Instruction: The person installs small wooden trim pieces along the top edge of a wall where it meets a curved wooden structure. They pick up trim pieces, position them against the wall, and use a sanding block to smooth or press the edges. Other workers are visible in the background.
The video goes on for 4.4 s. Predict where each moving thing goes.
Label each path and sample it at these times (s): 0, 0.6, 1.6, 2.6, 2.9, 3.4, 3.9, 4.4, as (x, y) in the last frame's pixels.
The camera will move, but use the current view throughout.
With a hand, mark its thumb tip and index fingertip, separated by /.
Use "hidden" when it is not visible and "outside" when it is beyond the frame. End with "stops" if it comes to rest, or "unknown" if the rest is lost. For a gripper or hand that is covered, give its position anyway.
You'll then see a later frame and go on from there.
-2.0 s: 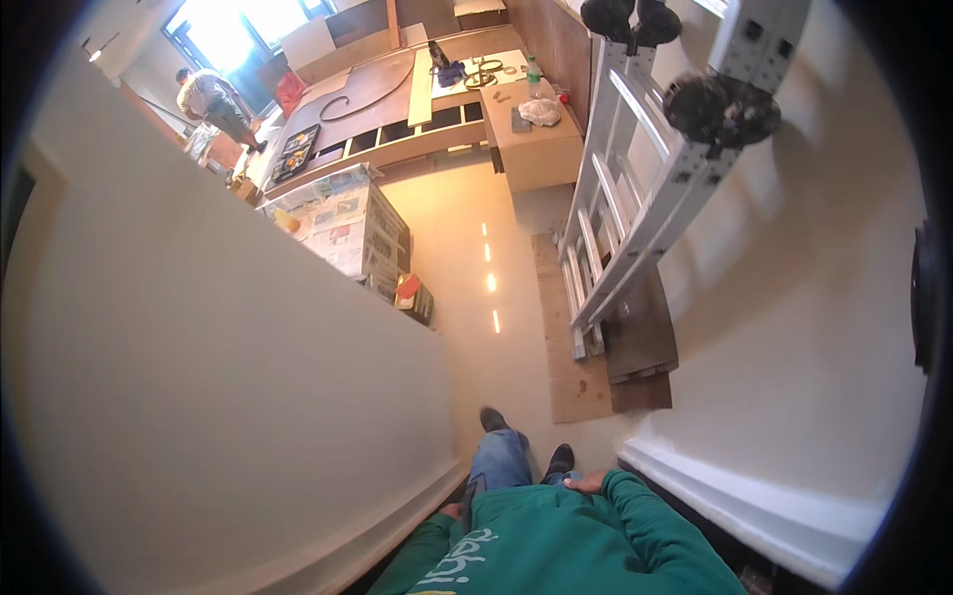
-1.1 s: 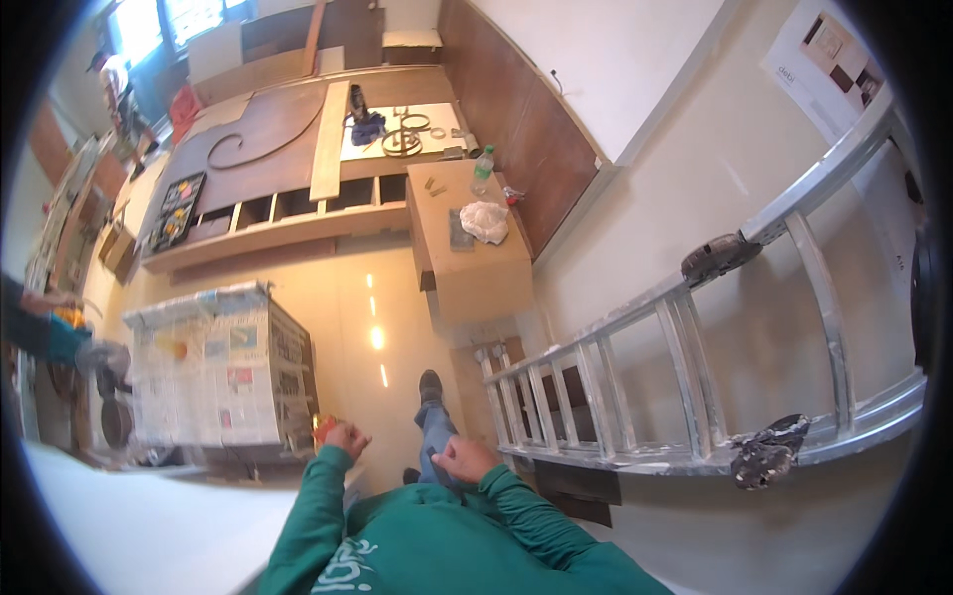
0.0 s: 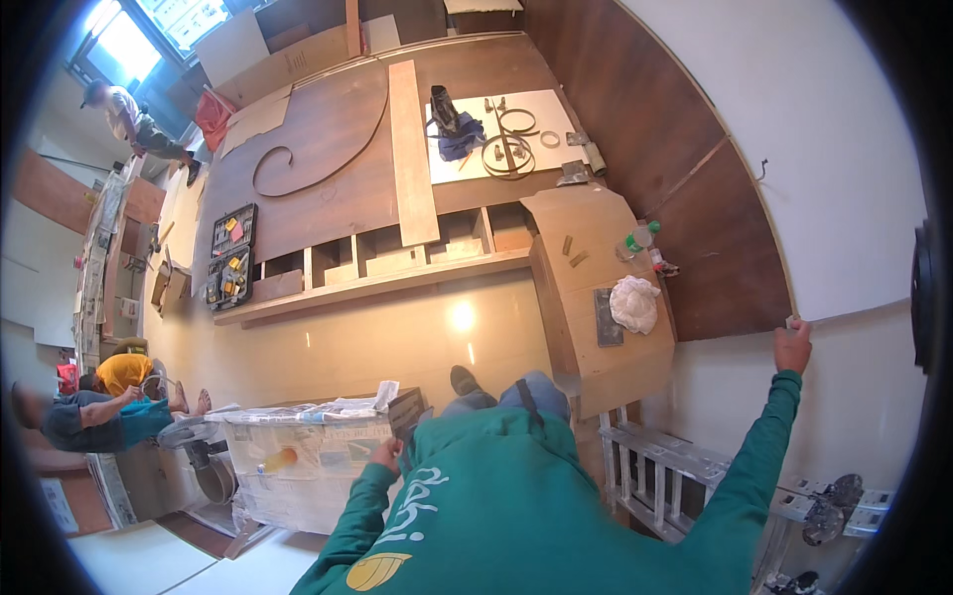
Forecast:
small brown wooden trim strip: (566, 245) (566, 245) (566, 245) (566, 245) (563, 247) (572, 229) (547, 108) (500, 75)
left hand: (410, 452)/(401, 448) (241, 112)/(297, 39) (373, 289)/(384, 311) (395, 278)/(381, 283) (412, 262)/(398, 270) (449, 220)/(443, 219) (542, 135)/(549, 130) (499, 92)/(512, 77)
right hand: (780, 327)/(794, 318) (577, 344)/(582, 336) (491, 294)/(497, 328) (547, 272)/(559, 275) (544, 271)/(562, 273) (557, 255)/(563, 259) (546, 160)/(556, 158) (511, 117)/(526, 108)

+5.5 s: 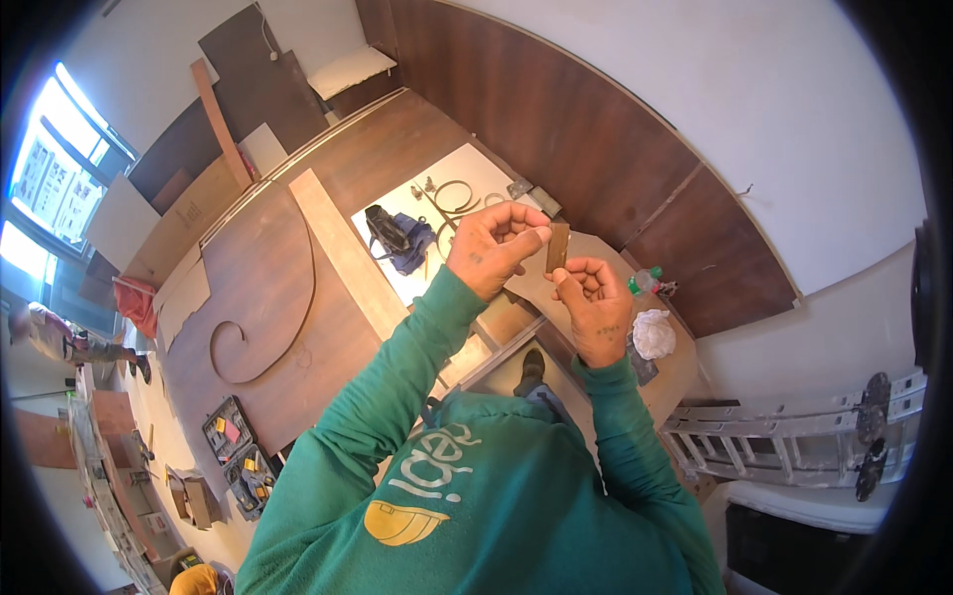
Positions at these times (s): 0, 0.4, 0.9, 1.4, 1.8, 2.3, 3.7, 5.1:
small brown wooden trim strip: (557, 248) (546, 236) (547, 242) (565, 246) (564, 279) (616, 332) (813, 329) (807, 302)
left hand: (545, 231)/(543, 228) (532, 214)/(534, 215) (532, 224)/(533, 220) (532, 248)/(531, 247) (530, 263)/(528, 257) (589, 313)/(585, 309) (789, 338)/(783, 336) (784, 313)/(778, 308)
right hand: (560, 273)/(566, 263) (576, 276)/(572, 263) (583, 275)/(584, 264) (575, 266)/(577, 266) (586, 295)/(601, 269) (603, 349)/(609, 345) (794, 345)/(790, 344) (790, 316)/(789, 315)

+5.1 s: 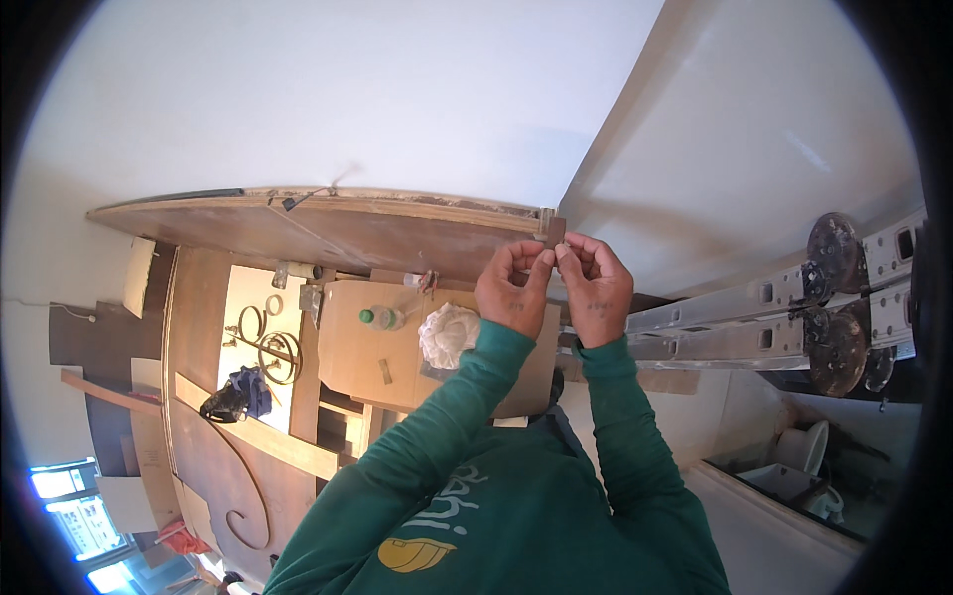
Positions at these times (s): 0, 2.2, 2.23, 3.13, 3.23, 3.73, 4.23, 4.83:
left hand: (546, 256)/(536, 250) (542, 241)/(538, 218) (542, 242)/(537, 218) (533, 267)/(519, 250) (537, 261)/(524, 242) (540, 238)/(532, 219) (535, 237)/(526, 218) (533, 222)/(526, 216)
right hand: (564, 250)/(569, 239) (556, 238)/(562, 219) (557, 238)/(562, 219) (556, 233)/(563, 219) (557, 232)/(561, 218) (564, 237)/(558, 220) (574, 244)/(562, 222) (555, 257)/(554, 223)

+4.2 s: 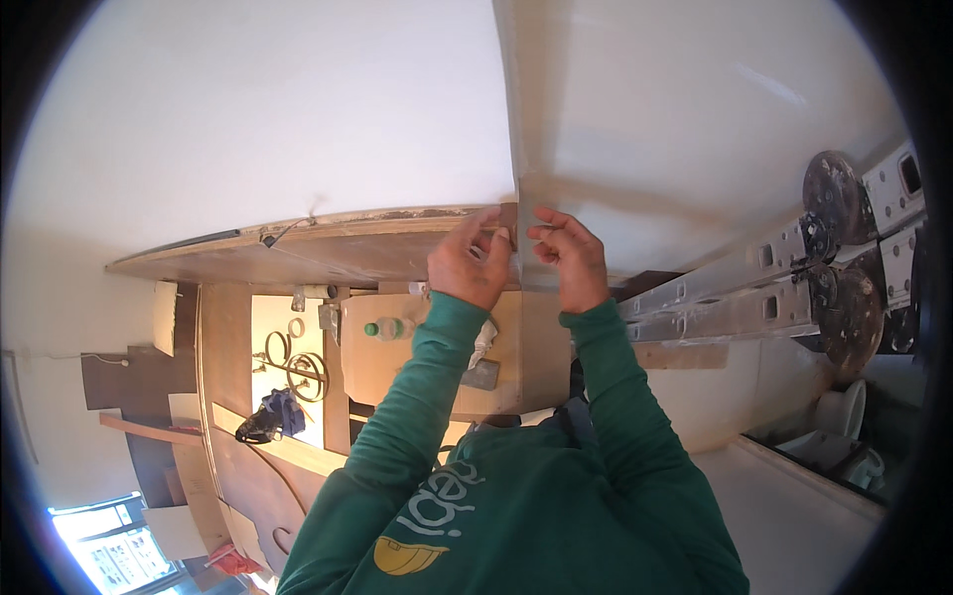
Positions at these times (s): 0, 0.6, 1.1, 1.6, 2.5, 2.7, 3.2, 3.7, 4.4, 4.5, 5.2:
small brown wooden trim strip: (508, 223) (510, 225) (516, 225) (522, 226) (529, 218) (545, 222) (539, 220) (538, 218) (527, 212) (523, 212) (500, 217)
left hand: (504, 233)/(494, 215) (499, 218)/(495, 213) (505, 217)/(501, 215) (492, 282)/(482, 275) (523, 266)/(515, 231) (530, 269)/(516, 240) (529, 238)/(540, 249) (532, 238)/(543, 255) (558, 332)/(543, 314) (543, 323)/(526, 296) (506, 258)/(507, 215)
right hand: (549, 233)/(536, 212) (531, 249)/(525, 215) (529, 250)/(529, 215) (540, 253)/(543, 210) (552, 232)/(555, 209) (551, 209)/(556, 211) (546, 201)/(550, 210) (540, 202)/(542, 211) (540, 194)/(536, 203) (556, 200)/(546, 211) (542, 264)/(537, 220)

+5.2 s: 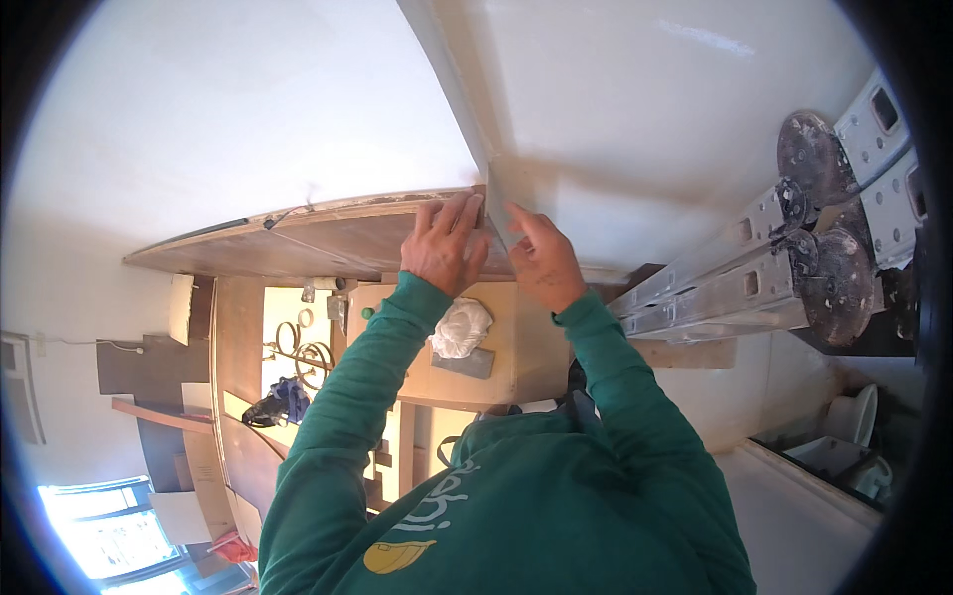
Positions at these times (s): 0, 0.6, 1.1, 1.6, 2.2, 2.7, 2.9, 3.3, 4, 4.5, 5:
small brown wooden trim strip: (479, 204) (490, 198) hidden hidden hidden hidden (511, 202) (506, 205) (517, 191) (517, 194) hidden
left hand: (483, 240)/(480, 198) (482, 229)/(482, 201) (515, 215)/(520, 198) (535, 175)/(528, 149) (495, 189)/(491, 167) (486, 218)/(491, 197) (489, 222)/(493, 198) (488, 220)/(489, 204) (492, 215)/(498, 201) (488, 217)/(495, 199) (511, 212)/(505, 210)
right hand: (519, 246)/(512, 204) (514, 237)/(498, 189) (534, 216)/(514, 178) (512, 197)/(503, 165) (533, 191)/(526, 160) (528, 223)/(489, 189) (534, 228)/(503, 189) (529, 231)/(501, 193) (505, 211)/(506, 191) (514, 208)/(506, 185) (539, 349)/(542, 342)

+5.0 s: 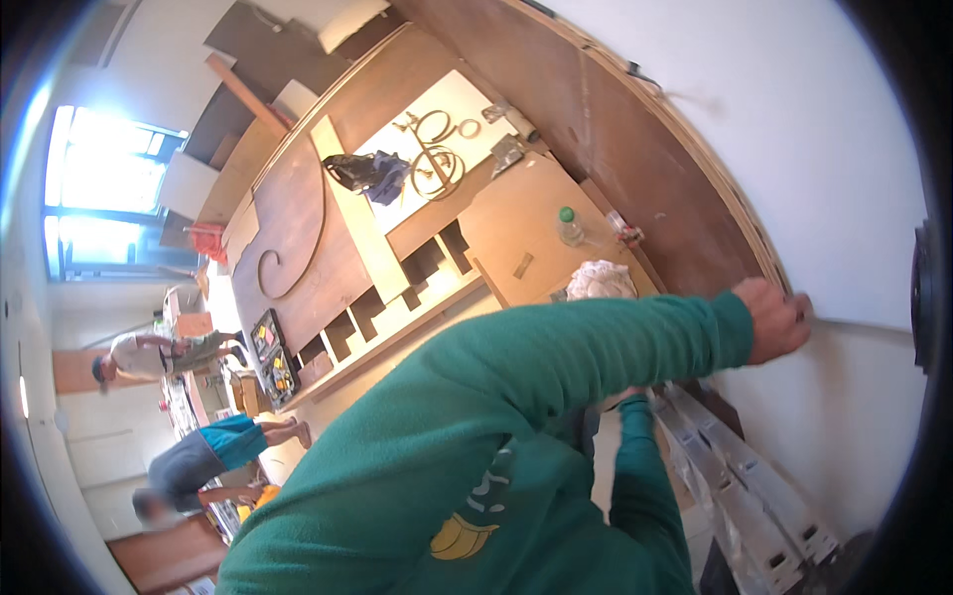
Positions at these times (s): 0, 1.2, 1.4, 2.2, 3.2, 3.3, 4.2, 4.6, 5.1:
dark gray sanding block: hidden (594, 366) (612, 371) (731, 482) (843, 336) (843, 329) (847, 323) (848, 326) (842, 314)
left hand: (780, 334)/(779, 325) (774, 331)/(782, 307) (775, 329)/(782, 304) (768, 334)/(785, 305) (770, 320)/(755, 312) stops
right hand: (622, 371)/(627, 366) (607, 356)/(589, 359) (631, 370)/(612, 367) (698, 471)/(711, 455) (812, 339)/(833, 334) (812, 333)/(833, 328) (813, 326)/(836, 319) stops

